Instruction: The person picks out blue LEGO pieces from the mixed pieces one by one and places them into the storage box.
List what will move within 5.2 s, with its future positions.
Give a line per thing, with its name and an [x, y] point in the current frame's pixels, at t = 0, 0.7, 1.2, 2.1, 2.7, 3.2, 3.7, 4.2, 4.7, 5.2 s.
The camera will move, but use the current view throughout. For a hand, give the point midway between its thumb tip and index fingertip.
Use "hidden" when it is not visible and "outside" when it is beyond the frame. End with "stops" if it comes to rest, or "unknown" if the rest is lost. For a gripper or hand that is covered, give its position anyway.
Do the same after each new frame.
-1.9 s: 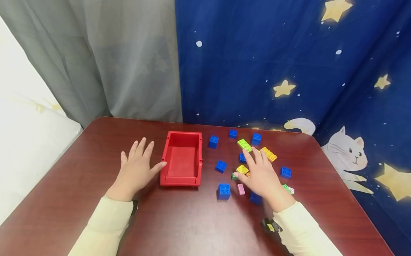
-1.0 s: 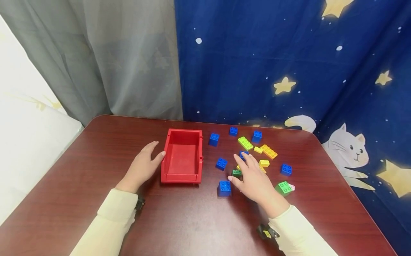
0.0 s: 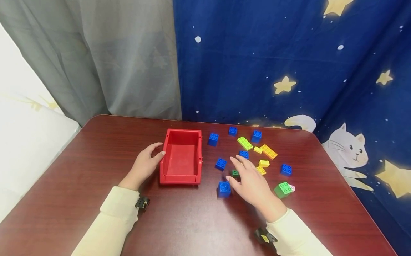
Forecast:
tall blue square brick: [224, 189] [224, 189] [224, 189] [225, 189] [224, 189] [223, 187] [210, 177] [189, 168] [178, 165] [177, 166]
right hand: [225, 169] [223, 170] [220, 179] [218, 187] [217, 188] [215, 186] [202, 177] [185, 169] [171, 166] [169, 166]

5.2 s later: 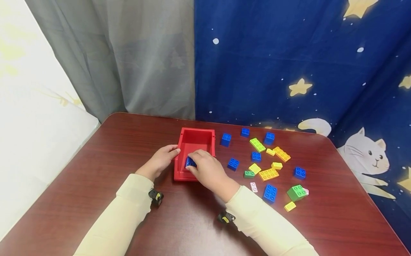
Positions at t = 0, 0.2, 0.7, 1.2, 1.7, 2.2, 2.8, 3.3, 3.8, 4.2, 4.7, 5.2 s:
tall blue square brick: [191, 163] [189, 164] [186, 165] stops
right hand: [184, 163] [182, 164] [179, 165] [178, 167] [176, 168] [176, 167] [176, 167] [176, 167] [176, 166] [178, 167] [183, 169] [191, 173]

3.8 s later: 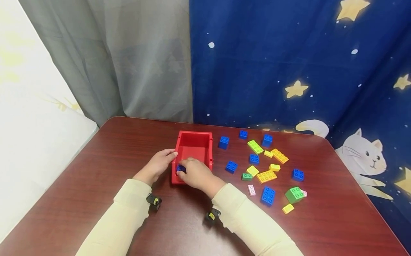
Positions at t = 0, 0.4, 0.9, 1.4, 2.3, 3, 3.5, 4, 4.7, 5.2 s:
right hand: [174, 169] [176, 170] [180, 172] [188, 176] [208, 183] [230, 184] [244, 185] [254, 187] [259, 192] [262, 195]

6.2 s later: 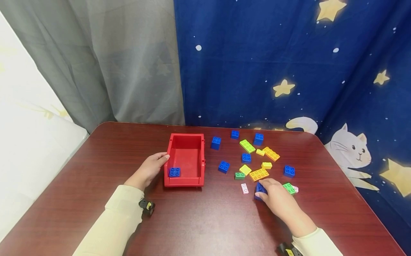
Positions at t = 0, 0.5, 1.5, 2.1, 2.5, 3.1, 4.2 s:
blue rectangular six-stud brick: [260, 191] [254, 184] [230, 172] [216, 167] [209, 165] [195, 161] [183, 158]
right hand: [255, 190] [248, 183] [226, 173] [211, 169] [204, 166] [190, 162] [176, 158]

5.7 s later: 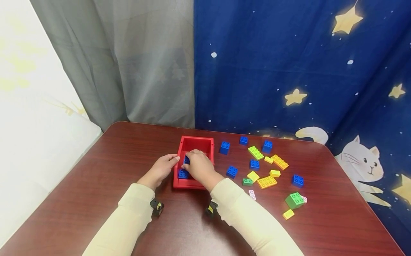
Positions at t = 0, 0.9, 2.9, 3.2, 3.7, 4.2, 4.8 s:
right hand: [179, 161] [178, 163] [179, 165] [179, 165] [178, 163] [184, 155] [215, 153]

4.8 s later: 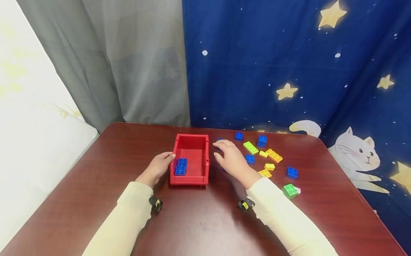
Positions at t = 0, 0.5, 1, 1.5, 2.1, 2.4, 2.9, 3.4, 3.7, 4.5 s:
small blue square brick: [227, 167] [227, 167] [226, 166] [227, 166] [227, 166] [227, 166] [227, 166] [227, 160] [224, 156] [213, 157]
right hand: [209, 149] [218, 158] [222, 163] [223, 165] [223, 166] [224, 166] [225, 166] [224, 160] [221, 157] [210, 158]

